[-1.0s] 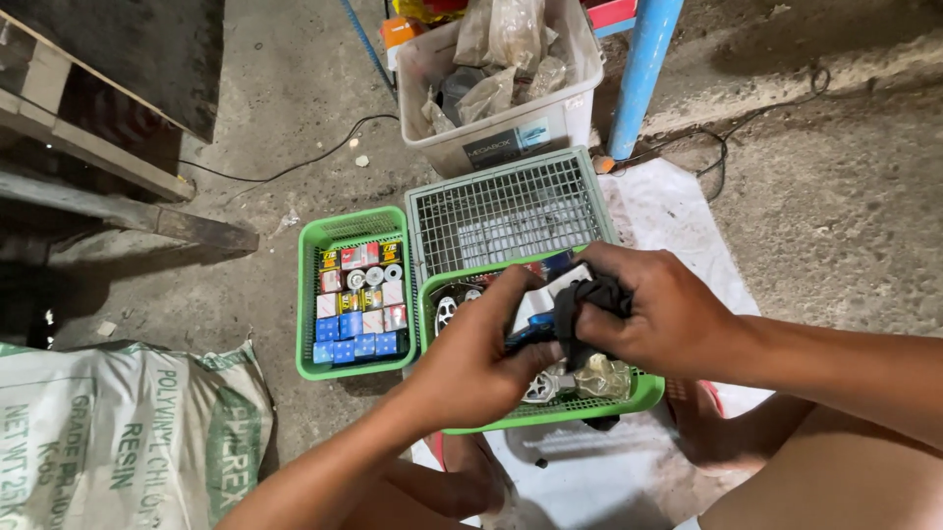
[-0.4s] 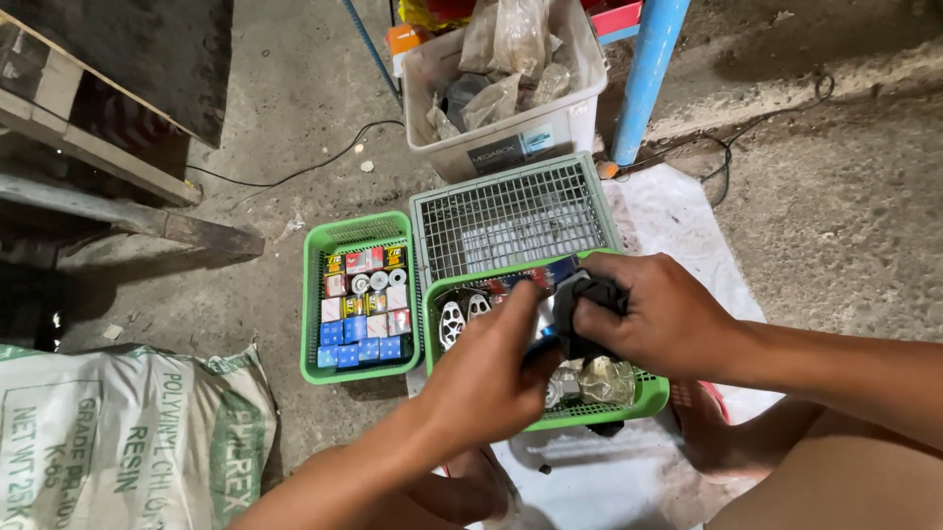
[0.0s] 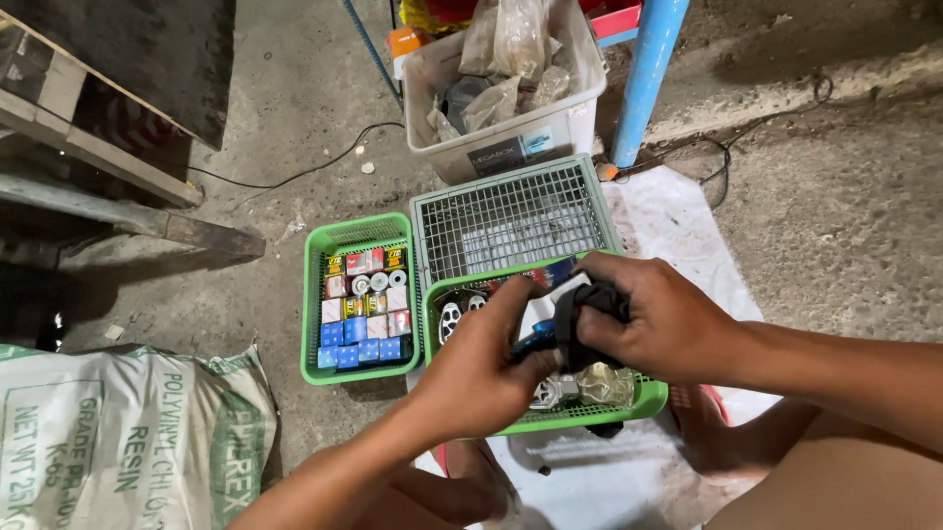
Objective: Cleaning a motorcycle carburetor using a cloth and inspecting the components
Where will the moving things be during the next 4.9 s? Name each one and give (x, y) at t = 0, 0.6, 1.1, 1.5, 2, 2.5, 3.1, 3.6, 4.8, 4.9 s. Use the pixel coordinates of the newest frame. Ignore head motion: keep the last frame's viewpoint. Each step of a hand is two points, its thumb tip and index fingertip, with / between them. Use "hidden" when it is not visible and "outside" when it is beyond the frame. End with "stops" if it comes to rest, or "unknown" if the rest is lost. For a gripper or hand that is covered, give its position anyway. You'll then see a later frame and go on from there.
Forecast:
silver and blue metal motorcycle part: (542, 317) (542, 304) (545, 312) (543, 306) (538, 299) (543, 302) (546, 301) (511, 281) (544, 305) (539, 302)
black cloth: (586, 314) (620, 245) (592, 299) (597, 295) (601, 294) (609, 304) (604, 288) (584, 289) (589, 297) (586, 308)
left hand: (551, 362)/(552, 300) (541, 342)/(531, 292) (542, 347)/(539, 307) (540, 336)/(553, 297) (547, 331)/(521, 263) (564, 350)/(539, 267) (561, 337)/(557, 259) (475, 246)/(519, 244) (554, 305)/(560, 290) (550, 304)/(551, 282)
right hand: (588, 325)/(567, 304) (634, 213)/(600, 214) (596, 296)/(563, 268) (598, 307)/(571, 261) (600, 289)/(572, 240) (609, 290)/(570, 249) (598, 301)/(575, 256) (572, 311)/(568, 257) (573, 302)/(564, 258) (566, 308)/(557, 286)

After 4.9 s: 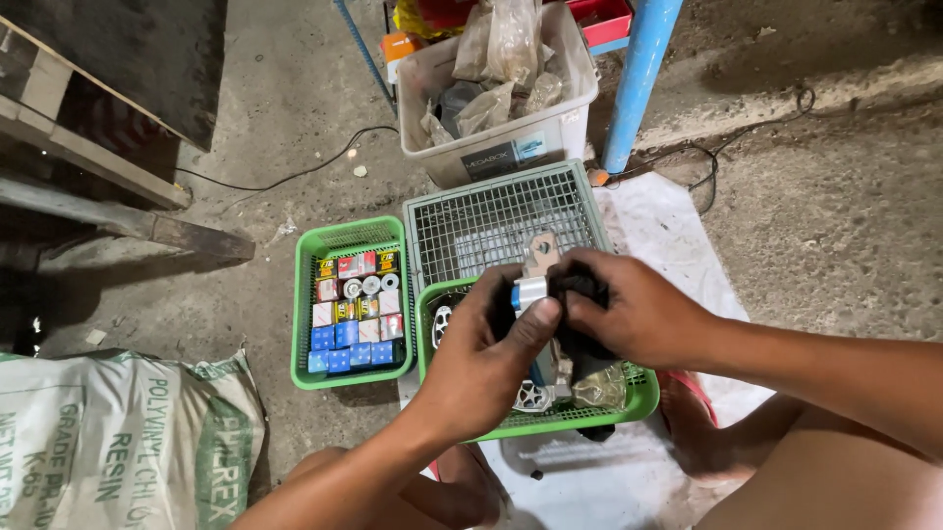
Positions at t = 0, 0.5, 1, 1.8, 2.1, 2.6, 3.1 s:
silver and blue metal motorcycle part: (538, 306) (527, 299) (511, 286) (543, 296) (539, 296) (546, 304) (535, 297)
black cloth: (584, 312) (575, 336) (571, 349) (586, 289) (586, 289) (586, 300) (584, 312)
left hand: (549, 308)/(550, 286) (541, 305)/(536, 272) (524, 305)/(514, 251) (546, 309)/(553, 256) (544, 308)/(547, 267) (559, 319)/(546, 277) (543, 312)/(542, 274)
right hand: (564, 312)/(555, 291) (545, 316)/(551, 330) (553, 335)/(543, 341) (565, 291)/(559, 250) (573, 292)/(554, 252) (548, 322)/(547, 248) (550, 321)/(537, 247)

